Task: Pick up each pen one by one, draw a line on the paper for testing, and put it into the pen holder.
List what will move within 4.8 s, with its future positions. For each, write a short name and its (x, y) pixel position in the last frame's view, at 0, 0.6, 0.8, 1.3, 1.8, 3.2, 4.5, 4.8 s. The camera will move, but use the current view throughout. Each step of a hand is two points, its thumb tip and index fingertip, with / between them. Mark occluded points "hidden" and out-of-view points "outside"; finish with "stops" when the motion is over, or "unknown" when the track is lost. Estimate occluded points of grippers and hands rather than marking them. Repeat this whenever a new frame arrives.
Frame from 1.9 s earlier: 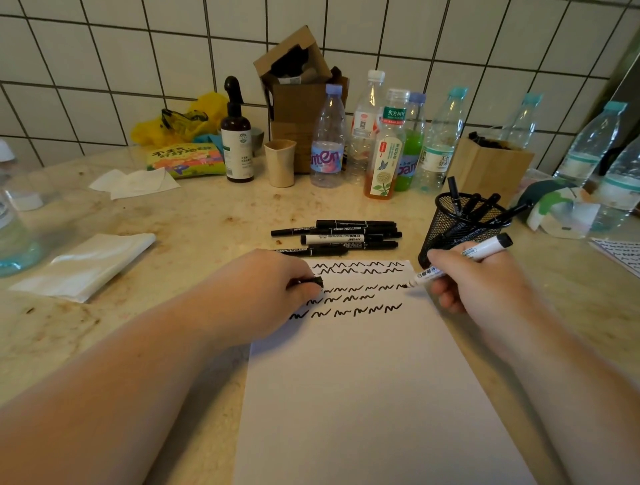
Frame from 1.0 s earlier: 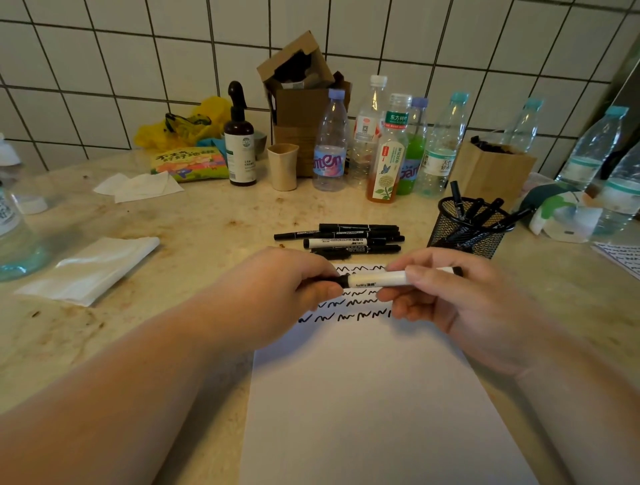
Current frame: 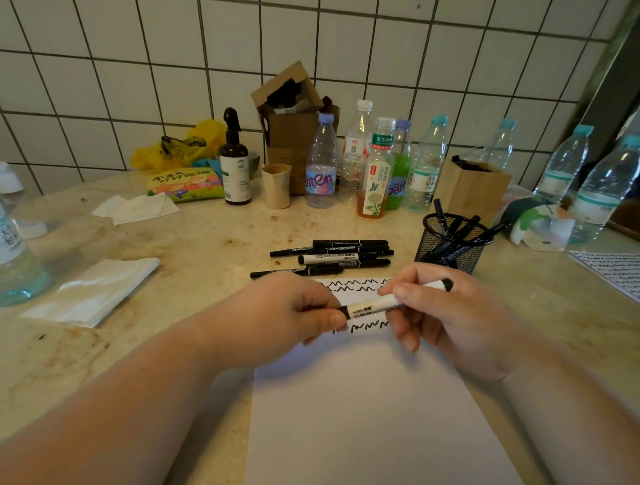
white marker with black cap: (390, 301) (481, 220) (471, 225) (455, 233) stops
black twin-tip marker: (298, 272) (298, 272) (298, 272) (298, 272) (296, 264) (453, 260) (447, 287) (451, 285)
left hand: (346, 311)/(343, 327) (328, 286)/(322, 302) (325, 288)/(317, 304) (302, 285)/(311, 301) (296, 292)/(317, 296) (323, 281)/(314, 311) (313, 296)/(312, 303) (313, 296)/(310, 303)
right hand: (392, 286)/(382, 298) (483, 201)/(480, 211) (463, 200)/(472, 207) (358, 259)/(351, 258) (314, 272)/(310, 258) (424, 251)/(418, 261) (423, 284)/(420, 301) (427, 282)/(424, 298)

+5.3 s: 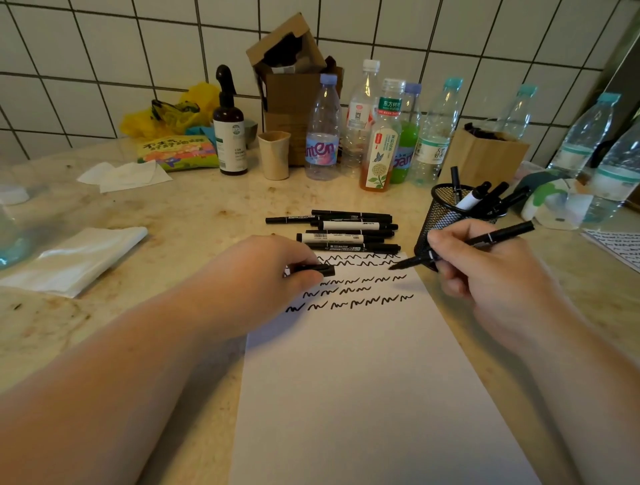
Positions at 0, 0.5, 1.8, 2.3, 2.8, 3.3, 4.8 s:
black twin-tip marker: (462, 246) (416, 256) (502, 189) (479, 211) hidden hidden hidden
black twin-tip marker: (352, 247) (352, 247) (352, 247) (352, 247) (352, 247) (351, 256) (355, 270)
left hand: (321, 268)/(323, 269) (331, 269)/(336, 272) (311, 246)/(315, 248) (309, 249)/(313, 255) (297, 256)/(301, 263) (298, 256)/(300, 262) (292, 256)/(274, 279)
right hand: (428, 232)/(424, 251) (430, 247)/(404, 251) (513, 180)/(501, 173) (508, 137)/(504, 140) (358, 245)/(353, 237) (356, 249)/(352, 249) (314, 266)/(309, 284)

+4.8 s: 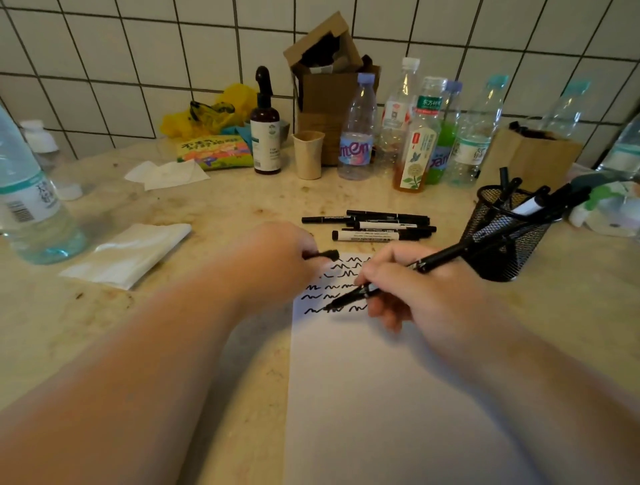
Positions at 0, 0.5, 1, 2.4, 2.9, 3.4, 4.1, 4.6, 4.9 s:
black twin-tip marker: (405, 273) (370, 296) (377, 294) (413, 249) (527, 174) (552, 187) hidden hidden hidden
white marker with black cap: (373, 236) (373, 236) (373, 236) (373, 236) (373, 236) (373, 236) (373, 236) (370, 237) (418, 224)
left hand: (334, 256)/(315, 278) (338, 265)/(321, 285) (337, 264)/(325, 283) (356, 258)/(359, 280) (356, 251)/(354, 256) (352, 257)/(344, 273) (332, 262)/(331, 273) (332, 263)/(330, 271) (367, 249)/(355, 272)
right hand: (362, 267)/(357, 286) (340, 291)/(336, 303) (348, 288)/(345, 304) (409, 244)/(396, 250) (529, 162)/(511, 168) (545, 169)/(534, 171) (388, 237)/(377, 225) (384, 235)/(385, 231) (386, 240)/(383, 230)

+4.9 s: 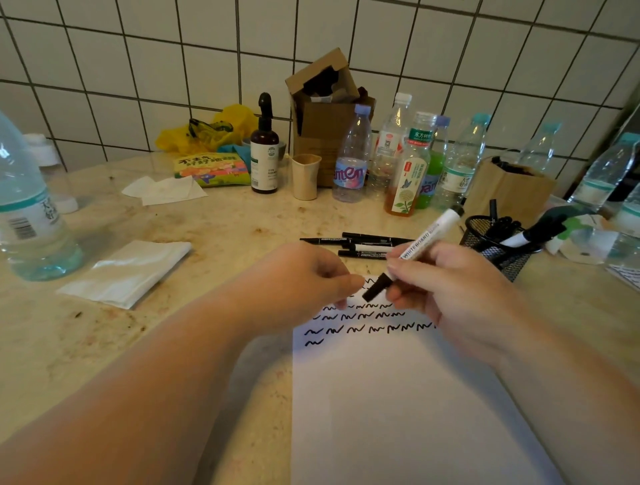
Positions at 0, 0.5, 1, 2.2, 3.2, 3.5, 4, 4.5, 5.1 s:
white marker with black cap: (414, 253) (412, 280) (442, 285) (416, 298) (404, 286) (408, 287) (465, 240) (519, 234) (501, 236)
left hand: (367, 275)/(355, 297) (377, 287)/(371, 299) (352, 277)/(338, 304) (337, 292)/(319, 311) (353, 290)/(350, 300) (356, 289)/(358, 307) (357, 284)/(359, 258) (353, 290)/(358, 280) (351, 292)/(356, 285)
right hand: (385, 266)/(381, 257) (399, 269)/(375, 281) (421, 271)/(411, 292) (391, 294)/(387, 307) (408, 277)/(391, 278) (413, 280)/(393, 282) (462, 228)/(450, 232) (509, 219)/(512, 223) (395, 251)/(386, 244)

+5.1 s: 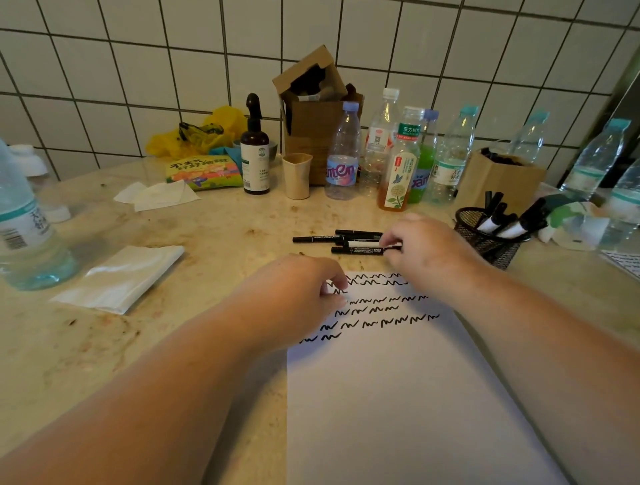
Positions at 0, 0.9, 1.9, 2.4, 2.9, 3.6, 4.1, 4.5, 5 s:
black twin-tip marker: (368, 251) (412, 262) (442, 293) (490, 280) (417, 303) (418, 300) (438, 275) (417, 279) (417, 283)
left hand: (344, 288)/(349, 281) (355, 290)/(353, 293) (372, 311)/(359, 340) (354, 300)/(336, 327) (335, 282)/(328, 301) (330, 284)/(323, 306) (339, 283)/(345, 296) (352, 284)/(362, 291) (355, 290)/(365, 307)
right hand: (387, 246)/(379, 240) (390, 265)/(387, 265) (406, 284)/(406, 302) (447, 278)/(456, 289) (380, 306)/(381, 323) (383, 305)/(383, 322) (413, 263)/(410, 275) (407, 268)/(397, 272) (408, 280)/(397, 285)

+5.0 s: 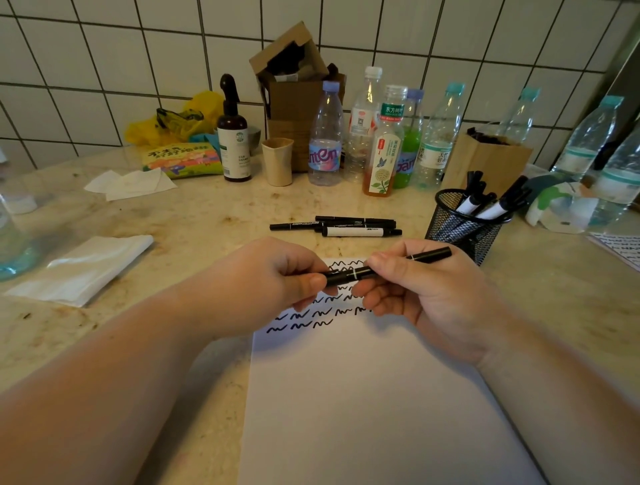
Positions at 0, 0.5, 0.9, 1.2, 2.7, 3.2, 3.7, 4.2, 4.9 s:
black twin-tip marker: (385, 267) (399, 249) (502, 194) (500, 200) hidden hidden hidden hidden hidden
white marker with black cap: (360, 232) (360, 232) (360, 232) (360, 232) (360, 236) (377, 259) (402, 274) (431, 258) (391, 290)
left hand: (324, 276)/(334, 294) (333, 261)/(347, 259) (332, 275)/(337, 271) (331, 275)/(339, 272) (319, 269)/(324, 269) (343, 277)/(345, 279) (359, 291)/(329, 327) (305, 251)/(296, 281) (318, 285)/(298, 304)
right hand: (374, 263)/(364, 269) (384, 233)/(385, 245) (493, 187)/(483, 177) (493, 187)/(478, 185) (355, 225)/(354, 227) (374, 253)/(364, 253) (381, 260)/(408, 281) (420, 241)/(418, 259) (356, 292)/(357, 307)

